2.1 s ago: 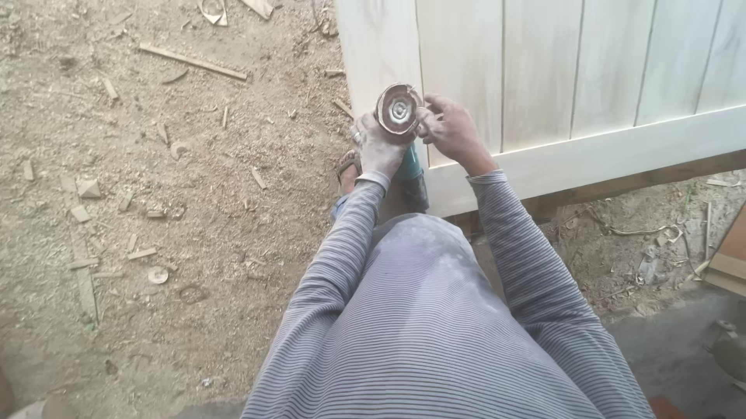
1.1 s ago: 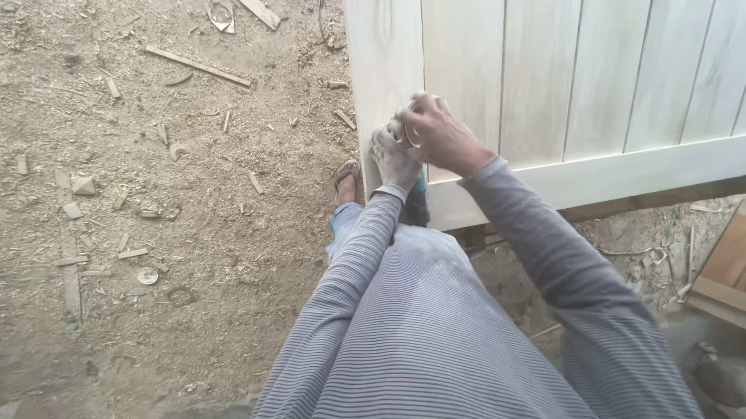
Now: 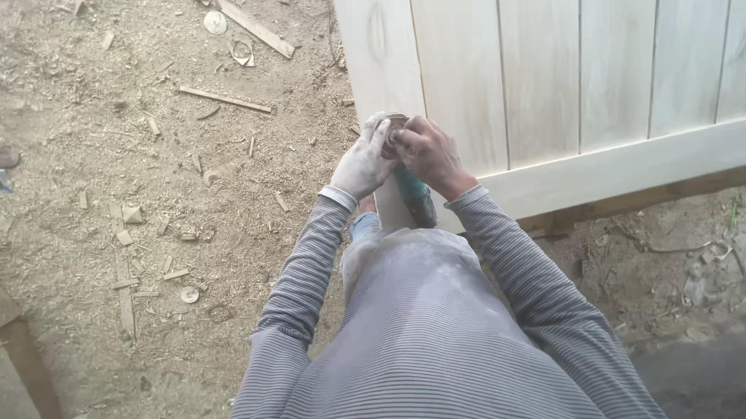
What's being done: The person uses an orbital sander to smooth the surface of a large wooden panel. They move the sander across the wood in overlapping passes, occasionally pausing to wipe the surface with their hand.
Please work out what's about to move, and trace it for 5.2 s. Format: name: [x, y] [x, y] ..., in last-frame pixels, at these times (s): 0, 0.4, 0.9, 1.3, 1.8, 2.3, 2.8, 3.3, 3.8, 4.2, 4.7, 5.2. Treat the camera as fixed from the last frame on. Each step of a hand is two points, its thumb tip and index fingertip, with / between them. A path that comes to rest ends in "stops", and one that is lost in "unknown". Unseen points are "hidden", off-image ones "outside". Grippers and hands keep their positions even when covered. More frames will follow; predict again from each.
teal angle grinder sander: [407, 177] [407, 173] [410, 173] [410, 172] [414, 173] [414, 173] [400, 175] [398, 175] [401, 185] [397, 174] [399, 178] [394, 163]
worn round sanding disc: [394, 133] [393, 130] [396, 128] [399, 132] [361, 97] [304, 118] [248, 139] stops
small metal lock nut: hidden hidden hidden [439, 130] [469, 179] [447, 152] [389, 135] [385, 133] [382, 145] [375, 135] [377, 134] [371, 117]
left hand: [396, 157]/[385, 113] [395, 150]/[381, 110] [390, 128]/[380, 124] [386, 125]/[375, 129] [334, 108]/[333, 113] [370, 137]/[350, 116] [382, 138]/[370, 116] [377, 142]/[367, 117] [403, 173]/[362, 136] [399, 164]/[367, 140] [403, 160]/[366, 139] [397, 144]/[367, 127]
right hand: [394, 145]/[397, 135] [397, 138]/[399, 130] [397, 134]/[402, 128] [434, 125]/[434, 126] [478, 177]/[469, 170] [451, 149]/[449, 140] [396, 142]/[394, 135] [388, 145]/[388, 135] [387, 148]/[385, 136] [389, 144]/[384, 136] [387, 140]/[381, 130] [392, 118]/[383, 113]

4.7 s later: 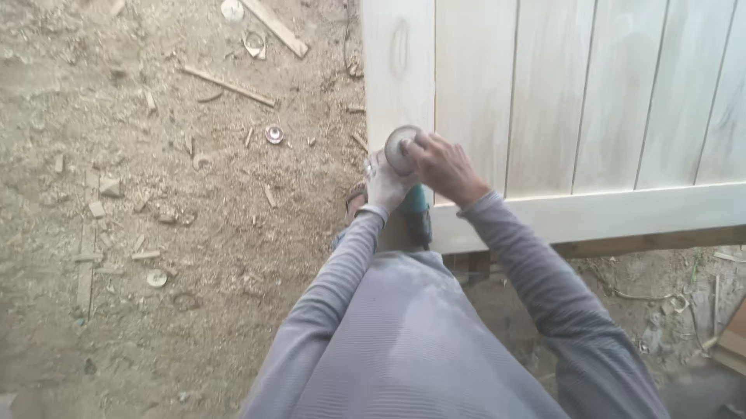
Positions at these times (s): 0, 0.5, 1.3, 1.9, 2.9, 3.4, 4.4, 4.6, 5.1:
teal angle grinder sander: [414, 193] [412, 178] [407, 173] [392, 202] [384, 212] [402, 224] [652, 268] [667, 243] [548, 188]
small metal lock nut: [406, 148] [403, 130] [404, 128] [398, 151] hidden hidden [650, 206] hidden hidden
left hand: [422, 175]/[386, 149] [420, 160]/[389, 138] [416, 154]/[383, 132] [403, 162]/[371, 144] [405, 183]/[391, 163] [423, 201]/[390, 169] [627, 365]/[619, 292] [621, 328]/[623, 269] [567, 236]/[541, 210]
right hand: [415, 155]/[411, 144] [425, 134]/[416, 127] [432, 128]/[416, 88] [404, 147]/[387, 120] [385, 183]/[381, 171] [417, 139]/[417, 150] [674, 251]/[635, 232] [674, 227]/[650, 220] [543, 216]/[555, 185]

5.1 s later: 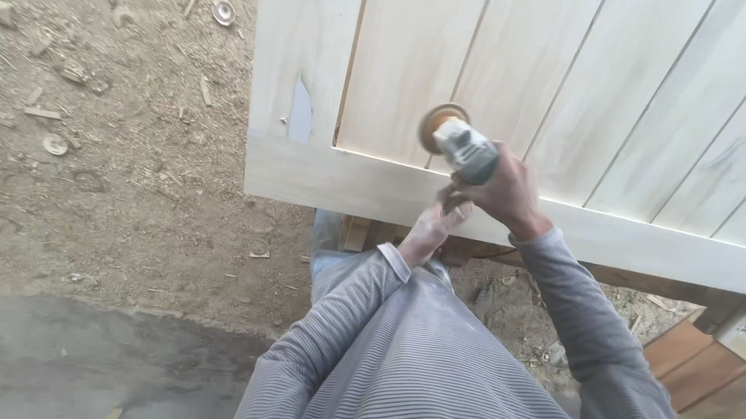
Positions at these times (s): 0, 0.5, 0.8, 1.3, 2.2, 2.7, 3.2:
teal angle grinder sander: [476, 161] [471, 119] [508, 32] [465, 144] outside outside outside
left hand: [473, 219]/[461, 187] [483, 125]/[469, 115] [513, 44]/[493, 46] [471, 151]/[461, 141] outside outside outside
right hand: [455, 187]/[482, 155] [478, 126]/[483, 110] [492, 58]/[512, 36] [469, 149]/[477, 134] outside outside outside

